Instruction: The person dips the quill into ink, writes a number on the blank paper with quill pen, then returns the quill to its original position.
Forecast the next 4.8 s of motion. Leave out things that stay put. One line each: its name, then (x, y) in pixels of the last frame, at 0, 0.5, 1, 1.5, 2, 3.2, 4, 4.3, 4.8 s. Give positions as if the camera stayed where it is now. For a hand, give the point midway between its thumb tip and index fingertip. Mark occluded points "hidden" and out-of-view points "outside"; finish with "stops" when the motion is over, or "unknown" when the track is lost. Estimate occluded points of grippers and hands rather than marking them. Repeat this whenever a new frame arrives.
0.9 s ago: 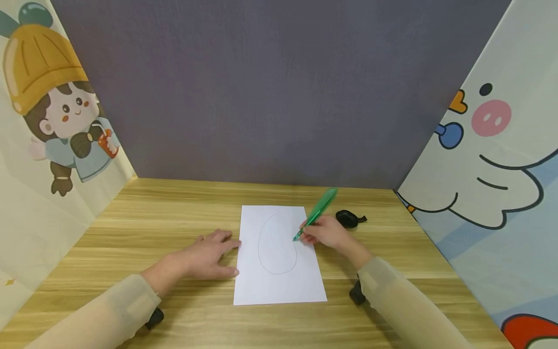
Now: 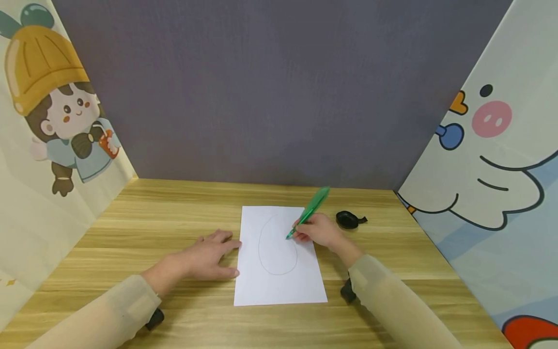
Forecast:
green feather quill pen: (310, 209) (304, 209) (299, 208) (294, 209) (291, 209) (283, 213) (294, 210) (313, 211) (334, 214)
right hand: (297, 230) (292, 230) (286, 230) (281, 230) (277, 231) (270, 236) (281, 230) (299, 229) (319, 232)

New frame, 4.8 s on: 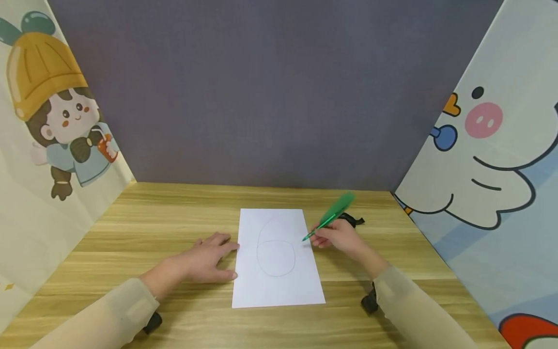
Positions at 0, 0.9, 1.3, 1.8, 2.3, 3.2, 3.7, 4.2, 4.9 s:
green feather quill pen: (330, 215) (354, 217) (362, 216) (371, 225) (365, 233) (372, 240) (371, 242) stops
right hand: (317, 233) (340, 229) (347, 229) (355, 224) (365, 216) (371, 228) (369, 230) stops

